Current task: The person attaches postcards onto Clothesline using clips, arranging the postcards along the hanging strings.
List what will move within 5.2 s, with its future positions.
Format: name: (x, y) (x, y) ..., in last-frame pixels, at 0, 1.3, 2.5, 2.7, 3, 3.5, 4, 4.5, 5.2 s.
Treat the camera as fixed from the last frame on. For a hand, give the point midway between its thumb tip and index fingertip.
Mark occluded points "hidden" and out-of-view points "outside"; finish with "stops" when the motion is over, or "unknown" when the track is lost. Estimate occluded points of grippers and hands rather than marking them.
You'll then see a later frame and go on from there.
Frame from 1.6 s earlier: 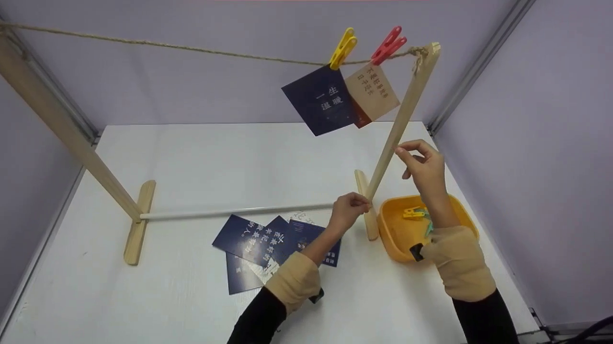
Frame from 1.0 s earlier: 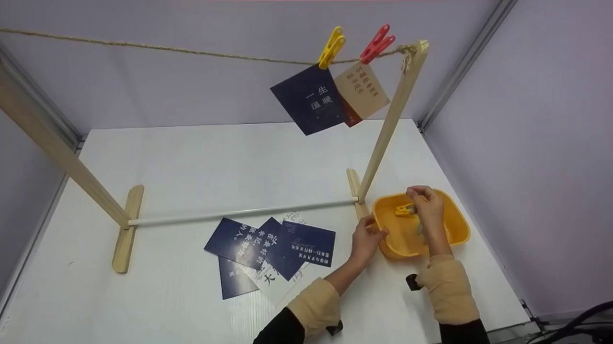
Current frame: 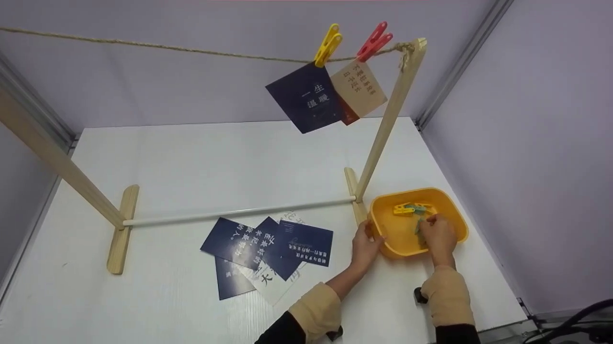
light blue clothespin: (420, 228) (425, 217) stops
left hand: (376, 228) (378, 229) (378, 228) (379, 230) (367, 233) (303, 238) (252, 248) (253, 238) (247, 240)
right hand: (424, 221) (431, 211) stops

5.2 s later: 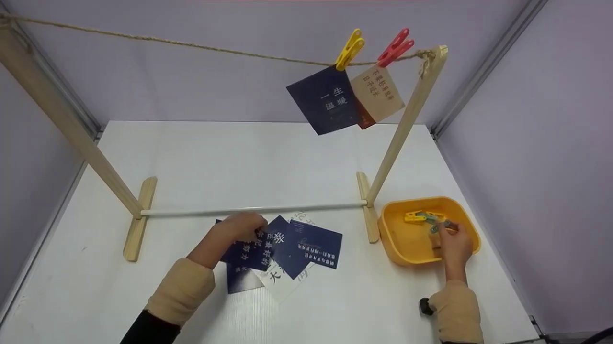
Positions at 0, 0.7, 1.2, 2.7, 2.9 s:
navy postcard with large white text lines: (245, 247) (259, 225) (276, 192) (276, 136) (275, 133)
light blue clothespin: (440, 226) (441, 224) (431, 201) (336, 126) (327, 110)
left hand: (258, 236) (264, 211) (267, 179) (256, 128) (255, 126)
right hand: (442, 222) (445, 220) (435, 198) (340, 123) (331, 106)

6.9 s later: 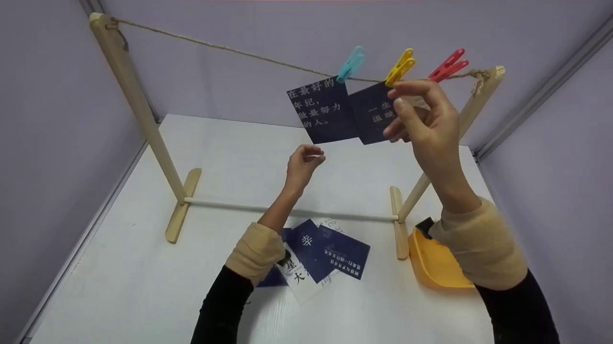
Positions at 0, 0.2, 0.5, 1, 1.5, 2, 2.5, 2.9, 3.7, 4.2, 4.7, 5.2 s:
left hand: (321, 152) (333, 171) (356, 197) (390, 232) (416, 253) (423, 257) stops
right hand: (396, 95) (414, 131) (437, 167) (450, 207) (459, 233) (447, 240) (453, 241) (456, 242) (459, 237) stops

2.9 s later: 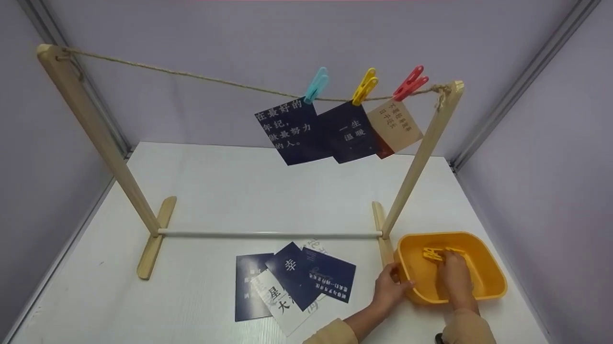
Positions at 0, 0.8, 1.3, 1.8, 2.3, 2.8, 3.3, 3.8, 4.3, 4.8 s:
left hand: (406, 272) (407, 273) (407, 273) (407, 273) (407, 273) (406, 272) (405, 274) (374, 275) (338, 278) (343, 264)

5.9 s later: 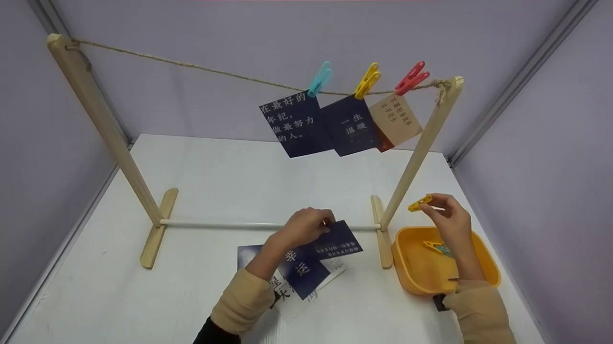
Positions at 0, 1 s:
navy postcard with two small text lines: (331, 241) (293, 160)
yellow clothespin: (420, 203) (338, 110)
left hand: (330, 227) (272, 153)
right hand: (425, 202) (342, 105)

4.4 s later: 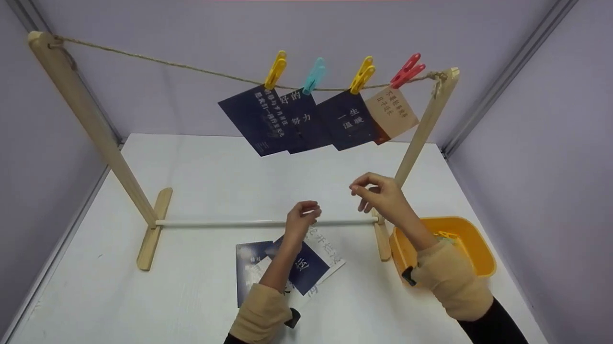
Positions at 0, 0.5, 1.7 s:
left hand: (315, 206) (364, 240) (404, 259)
right hand: (352, 188) (423, 214) (442, 242)

